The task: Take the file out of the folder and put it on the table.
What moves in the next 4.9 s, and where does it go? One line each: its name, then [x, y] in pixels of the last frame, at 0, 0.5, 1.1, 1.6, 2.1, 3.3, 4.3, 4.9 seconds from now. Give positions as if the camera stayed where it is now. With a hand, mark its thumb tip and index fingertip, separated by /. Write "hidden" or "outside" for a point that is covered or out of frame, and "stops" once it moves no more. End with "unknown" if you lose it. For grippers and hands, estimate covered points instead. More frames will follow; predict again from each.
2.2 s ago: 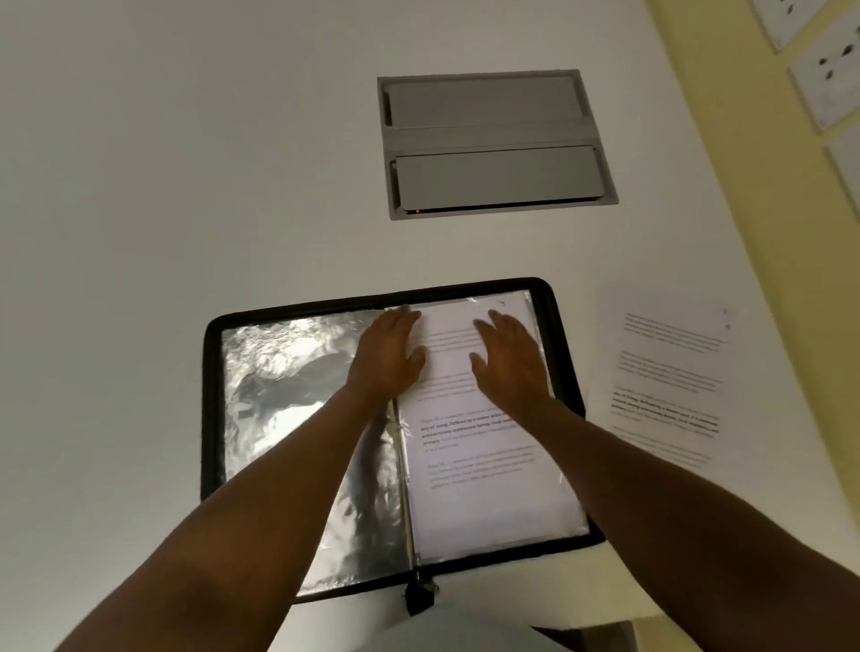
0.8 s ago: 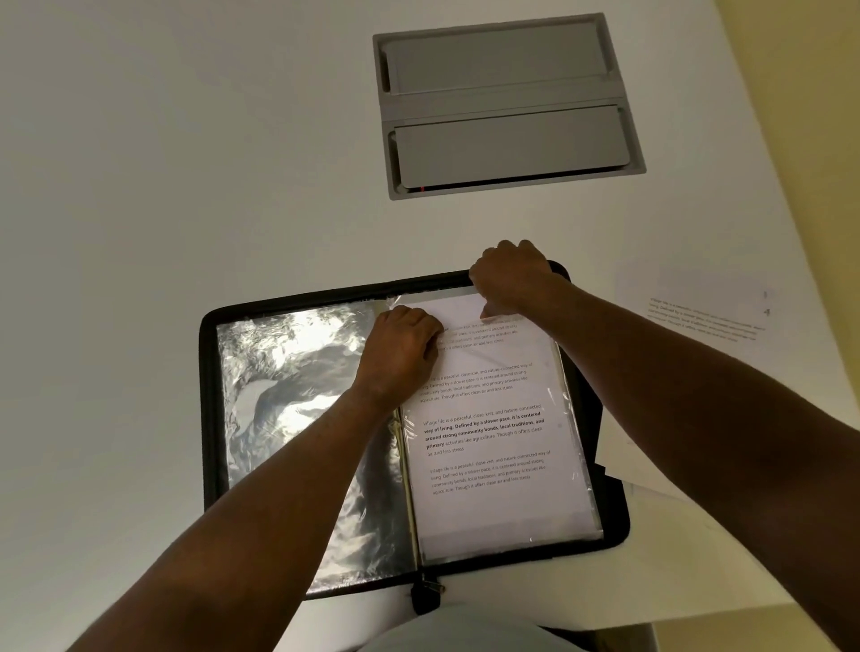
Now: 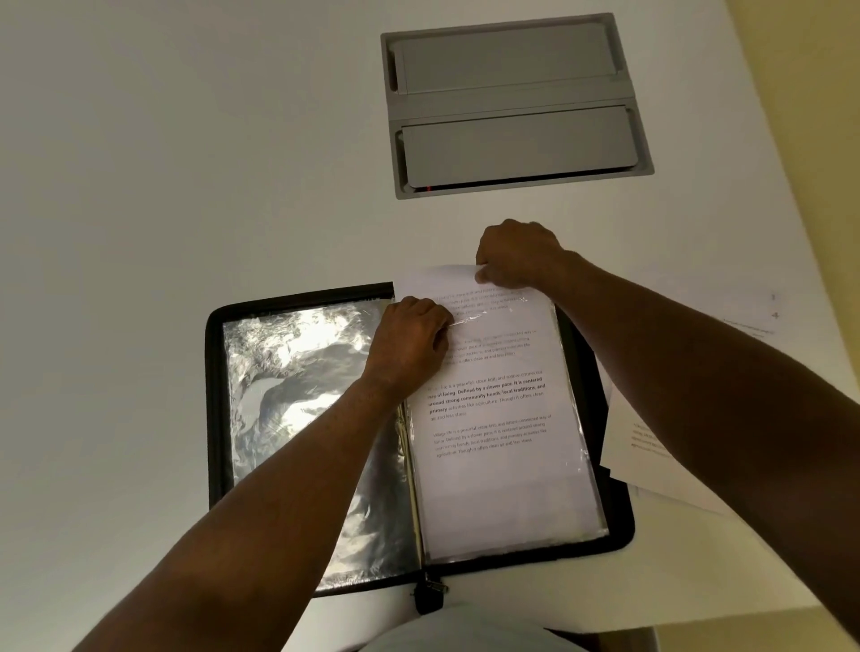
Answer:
printed paper sheet: [489, 387] hidden hidden hidden [690, 397] [709, 381] stops
clear plastic sleeve: [497, 428] hidden hidden hidden [518, 426] [361, 477] [318, 458] [318, 434]
clear plastic sleeve: hidden hidden hidden hidden hidden [494, 437] [494, 437] [502, 417]

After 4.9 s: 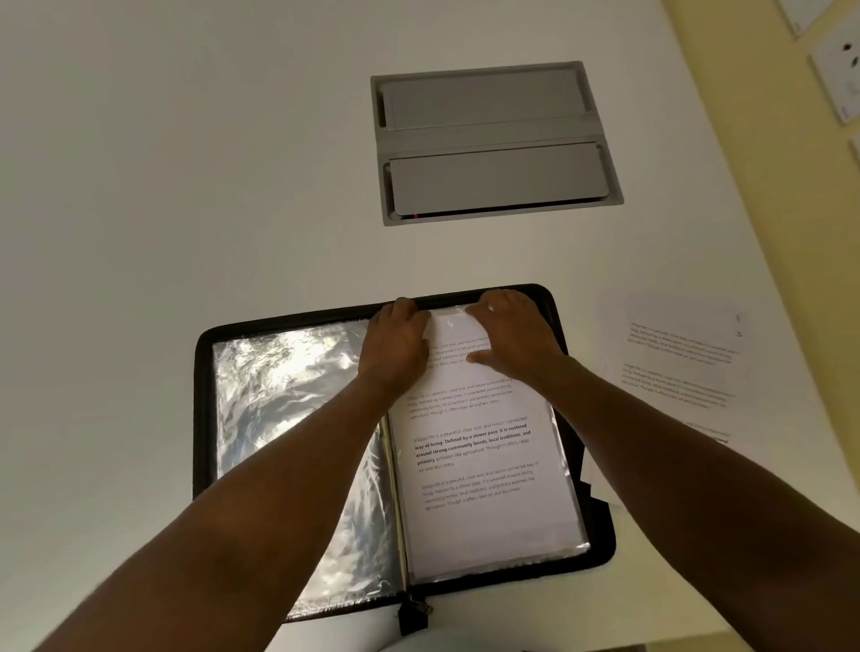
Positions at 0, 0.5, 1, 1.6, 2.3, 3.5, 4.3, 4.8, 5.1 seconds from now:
printed paper sheet: [484, 433] [484, 433] [483, 439] [485, 436] [452, 224] [663, 413] [660, 414] [682, 403] [682, 403]
clear plastic sleeve: [484, 433] [483, 435] [481, 438] [482, 436] [485, 441] [498, 453] [509, 451] [476, 457] [415, 473]
left hand: [422, 341]/[423, 316] [421, 339]/[423, 338] [420, 356]/[425, 346] [423, 354]/[430, 342] [439, 347]/[443, 321] [495, 338]/[513, 341] [507, 326]/[509, 294] [457, 321]/[474, 320] [355, 308]/[324, 283]
right hand: [466, 354]/[469, 300] [452, 346]/[470, 340] [459, 343]/[459, 311] [480, 329]/[472, 312] [490, 93]/[491, 83] [745, 340]/[741, 332] [668, 329]/[674, 320] [500, 429]/[505, 437] [394, 449]/[400, 461]

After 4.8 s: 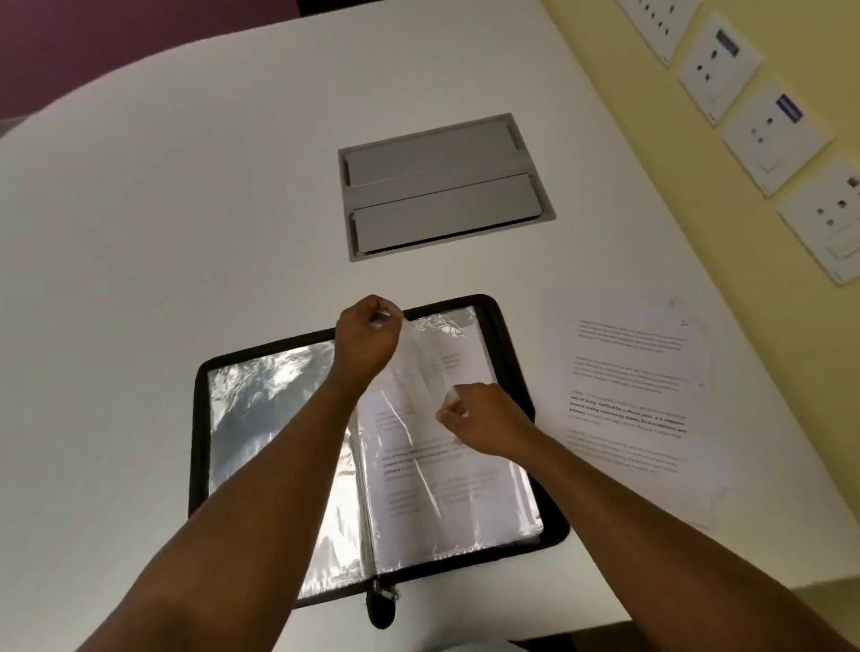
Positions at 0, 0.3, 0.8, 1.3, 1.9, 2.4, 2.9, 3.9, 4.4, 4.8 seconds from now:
clear plastic sleeve: [417, 437] [359, 446] [273, 486] [284, 479] [288, 475] [281, 459] stops
left hand: [390, 321]/[403, 318] [301, 316]/[280, 300] [251, 424]/[251, 426] [201, 414]/[224, 436] [250, 426]/[237, 410] [378, 372]/[368, 335] [382, 357]/[379, 326] [384, 352]/[388, 345] [387, 348]/[390, 346] [387, 342]/[389, 343]
right hand: [438, 411]/[446, 420] [330, 422]/[336, 433] [205, 481]/[219, 480] [247, 488]/[252, 432] [301, 406]/[301, 377] [443, 362]/[453, 330] [439, 357]/[446, 318] [407, 319]/[422, 330] [434, 340]/[426, 324] [421, 345]/[409, 340]

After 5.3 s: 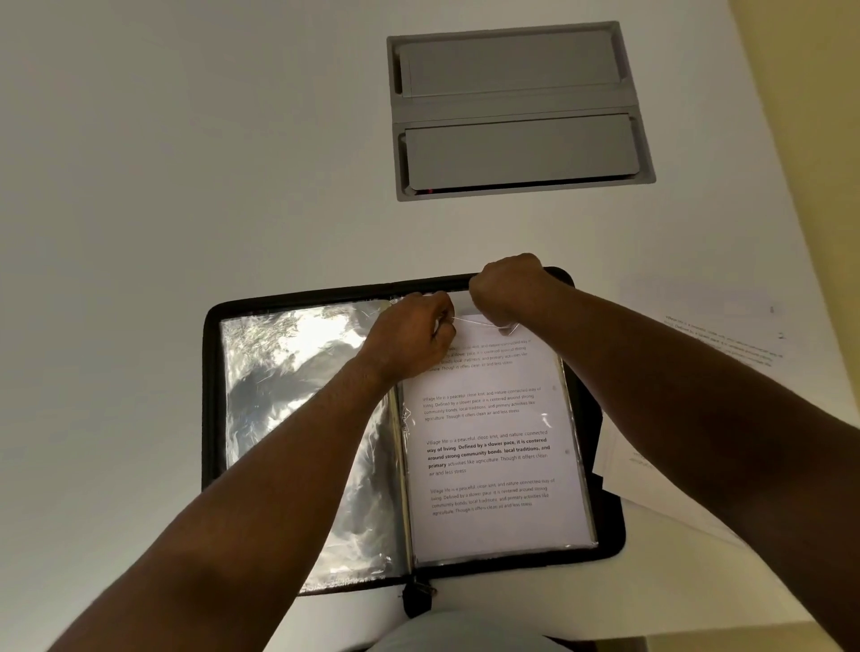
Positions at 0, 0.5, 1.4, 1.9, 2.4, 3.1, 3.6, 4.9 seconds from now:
printed paper sheet: [492, 433] [493, 433] [465, 280] hidden hidden [662, 408] [675, 404] [675, 404]
clear plastic sleeve: [492, 428] [492, 428] [489, 414] hidden hidden [520, 444] [494, 453] [313, 459]
left hand: [448, 320]/[448, 321] [467, 322]/[459, 300] [457, 311]/[443, 275] unknown
right hand: [500, 313]/[487, 288] [500, 329]/[494, 296] [476, 167]/[487, 166] unknown

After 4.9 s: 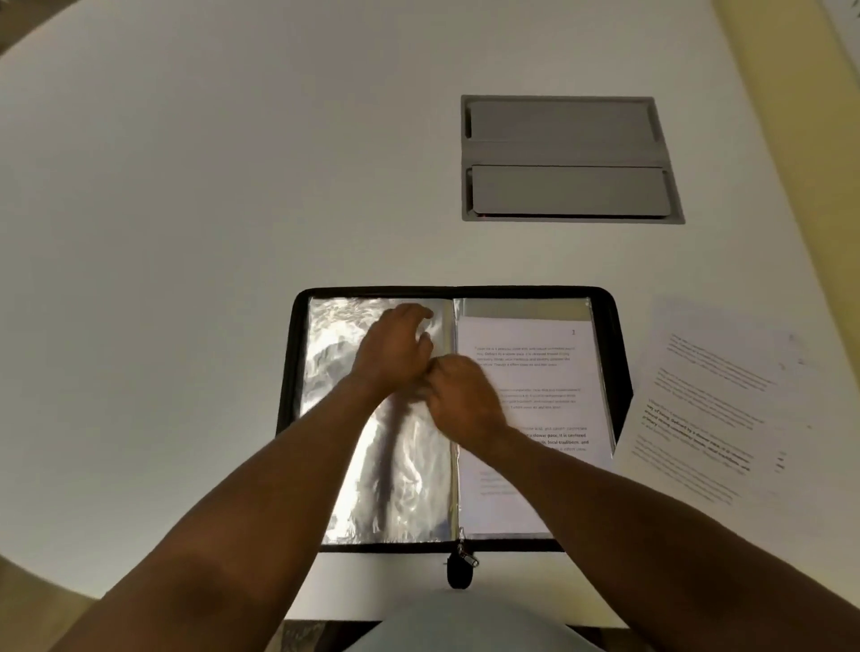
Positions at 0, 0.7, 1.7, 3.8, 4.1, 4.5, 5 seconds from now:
printed paper sheet: [527, 417] [527, 417] [539, 416] hidden [672, 211] [695, 417] [700, 418]
clear plastic sleeve: [527, 414] [538, 415] [540, 413] [536, 416] [534, 419] [537, 420] [547, 416]
left hand: [425, 336]/[427, 315] [499, 322]/[501, 296] [502, 312]/[500, 309] [500, 341]/[496, 293] [500, 340]/[502, 299] [519, 332]/[518, 316] [537, 322]/[548, 314]
right hand: [430, 388]/[427, 386] [553, 320]/[553, 303] [531, 310]/[522, 305] unknown

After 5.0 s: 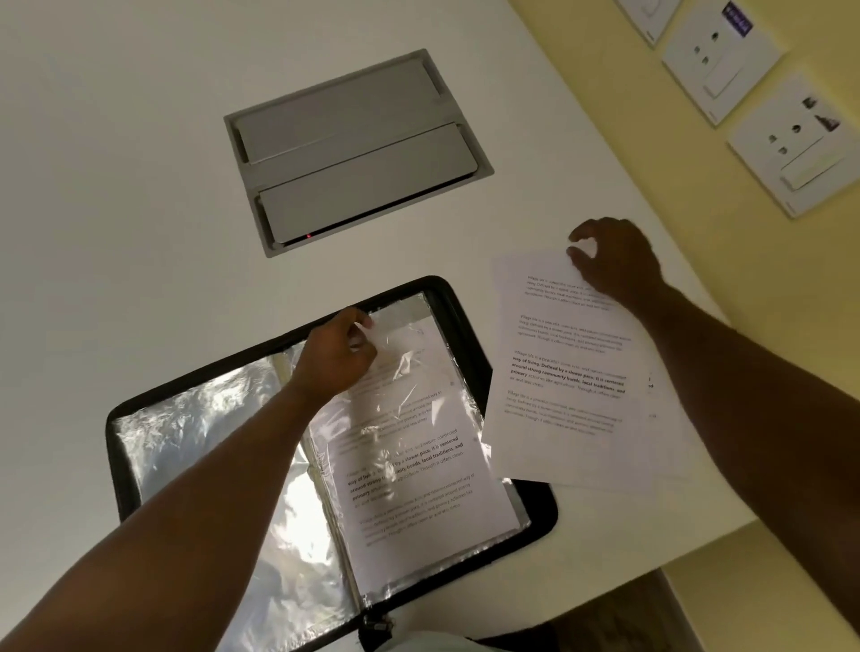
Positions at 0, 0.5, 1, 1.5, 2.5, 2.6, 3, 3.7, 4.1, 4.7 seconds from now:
printed paper sheet: [571, 366] [551, 360] stops
printed paper sheet: [406, 454] [406, 454] [406, 454] [406, 454] [406, 454] [406, 454] [406, 454] [411, 450] [360, 376] [265, 134]
clear plastic sleeve: [406, 444] [341, 455] [233, 525] [239, 523] [228, 513] stops
left hand: [364, 347]/[370, 335] [298, 345]/[314, 333] [101, 428]/[165, 427] [166, 485]/[117, 464] [334, 375]/[319, 331] [337, 368]/[331, 338] [335, 364]/[337, 356] [322, 373]/[330, 355] [340, 362]/[330, 322] [335, 359]/[343, 334]
right hand: [570, 251]/[575, 243] [360, 446]/[383, 451] [160, 531]/[187, 511] [188, 602]/[223, 550] [385, 369]/[386, 315] [387, 359]/[379, 317] [344, 362]/[377, 365] [365, 345]/[361, 329] [298, 262]/[316, 252] [318, 16]/[341, 12]

